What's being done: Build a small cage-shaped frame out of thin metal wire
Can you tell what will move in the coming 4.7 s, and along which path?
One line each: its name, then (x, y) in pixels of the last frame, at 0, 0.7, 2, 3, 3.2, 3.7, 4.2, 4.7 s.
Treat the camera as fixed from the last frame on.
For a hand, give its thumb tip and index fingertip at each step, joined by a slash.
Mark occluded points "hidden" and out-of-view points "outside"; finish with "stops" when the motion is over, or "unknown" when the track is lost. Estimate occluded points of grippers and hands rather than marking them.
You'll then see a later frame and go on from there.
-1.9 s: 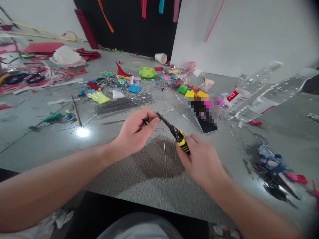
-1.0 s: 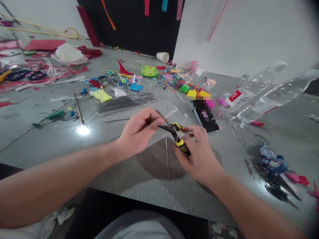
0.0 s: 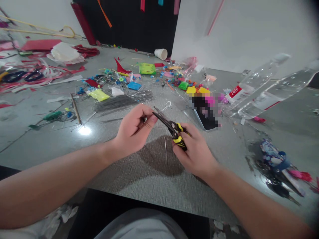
yellow and black pliers: (176, 133) (177, 134) (182, 127) (191, 128) stops
small wire cage frame: (146, 119) (146, 119) (147, 113) (163, 139) (162, 131) (159, 126) stops
left hand: (158, 118)/(152, 122) (160, 120)/(156, 122) (159, 114)/(152, 119) (170, 137)/(175, 132) (168, 133)/(170, 128) (166, 130)/(166, 128) stops
right hand: (175, 144)/(174, 143) (174, 144)/(174, 143) (181, 137)/(182, 134) (175, 123)/(177, 130) (183, 123)/(183, 129) (177, 133)/(182, 138) (171, 144)/(175, 148) (169, 148)/(173, 152)

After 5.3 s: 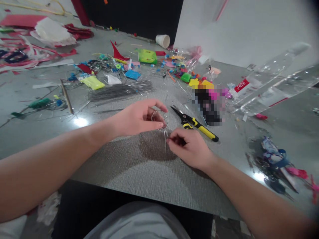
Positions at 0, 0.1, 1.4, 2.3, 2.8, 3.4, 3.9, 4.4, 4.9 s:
small wire cage frame: (158, 119) (158, 118) (157, 121) (157, 125) (158, 126) (158, 127) (157, 126) (157, 130) (158, 130)
left hand: (164, 126)/(167, 114) (165, 125)/(167, 112) (162, 128)/(151, 121) (161, 133)/(155, 123) (163, 135)/(157, 124) (162, 136)/(155, 125) (163, 135)/(154, 123) (161, 139)/(167, 129) (161, 139)/(168, 130)
right hand: (169, 141)/(173, 146) (169, 142)/(174, 146) (175, 136)/(178, 142) (174, 140)/(178, 146) (175, 140)/(179, 147) (175, 142)/(180, 149) stops

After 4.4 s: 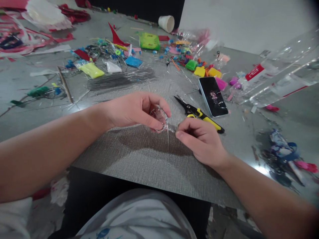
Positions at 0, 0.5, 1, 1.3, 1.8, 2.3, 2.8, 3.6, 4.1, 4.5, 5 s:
small wire cage frame: (159, 119) (161, 120) (160, 120) (160, 120) (157, 115) (155, 115) (153, 105) (152, 103) (152, 103) (156, 106) (156, 105)
left hand: (164, 128)/(170, 118) (164, 128)/(171, 119) (163, 130)/(168, 120) (162, 129)/(167, 121) (160, 128)/(161, 121) (155, 127)/(160, 120) (154, 117)/(166, 112) (153, 115)/(159, 112) (157, 113)/(161, 109) (160, 109)/(161, 105) (161, 107)/(163, 101)
right hand: (176, 133)/(182, 140) (177, 132)/(183, 140) (176, 134)/(182, 140) (176, 134)/(182, 141) (175, 132)/(179, 140) (170, 132)/(173, 138) (184, 112)/(178, 122) (181, 120)/(182, 126) (190, 113)/(185, 119) (187, 119)/(184, 117) (186, 117)/(186, 116)

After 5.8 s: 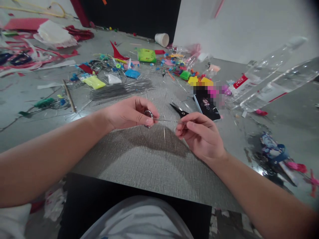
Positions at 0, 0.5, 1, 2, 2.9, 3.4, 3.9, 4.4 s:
small wire cage frame: (150, 118) (148, 122) (148, 126) (156, 126) (155, 124) (156, 122) stops
left hand: (155, 124)/(156, 118) (154, 126)/(155, 121) (153, 133)/(155, 128) (164, 134)/(168, 131) (163, 134)/(166, 131) (164, 132)/(164, 128) (165, 130)/(164, 128) (163, 130)/(161, 130)
right hand: (186, 123)/(185, 121) (189, 123)/(184, 120) (187, 121)/(183, 121) (172, 136)/(170, 137) (173, 135)/(172, 133) (173, 134)/(170, 133) (173, 133)/(169, 131) (169, 132)/(167, 131)

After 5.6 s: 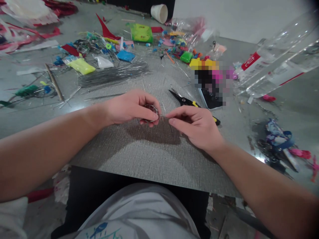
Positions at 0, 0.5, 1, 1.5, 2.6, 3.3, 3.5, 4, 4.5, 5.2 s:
small wire cage frame: (152, 114) (151, 117) (149, 118) (148, 117) (146, 112) (143, 106) (142, 104) stops
left hand: (160, 121)/(160, 122) (154, 128)/(155, 129) (155, 129)/(159, 129) (155, 125)/(155, 127) (152, 120)/(154, 121) (150, 111)/(151, 113) (149, 109)/(151, 111) (148, 107)/(150, 109) (149, 107)/(151, 109) (149, 108)/(153, 110)
right hand: (169, 121)/(166, 120) (166, 129)/(163, 126) (167, 128)/(167, 126) (165, 130)/(168, 126) (170, 122)/(180, 127) (181, 106)/(178, 114) (183, 103)/(181, 112) (182, 103)/(177, 110) (179, 108)/(181, 107) (177, 110)/(179, 107)

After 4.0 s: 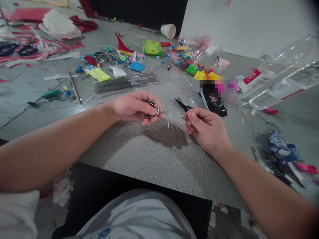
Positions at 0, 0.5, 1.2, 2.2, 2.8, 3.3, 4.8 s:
right hand: (189, 113)/(184, 118) (185, 116)/(187, 115) (184, 118)/(186, 115) (189, 114)/(187, 117) (183, 117)/(186, 116) (184, 117)/(185, 117) (191, 115)/(190, 113)

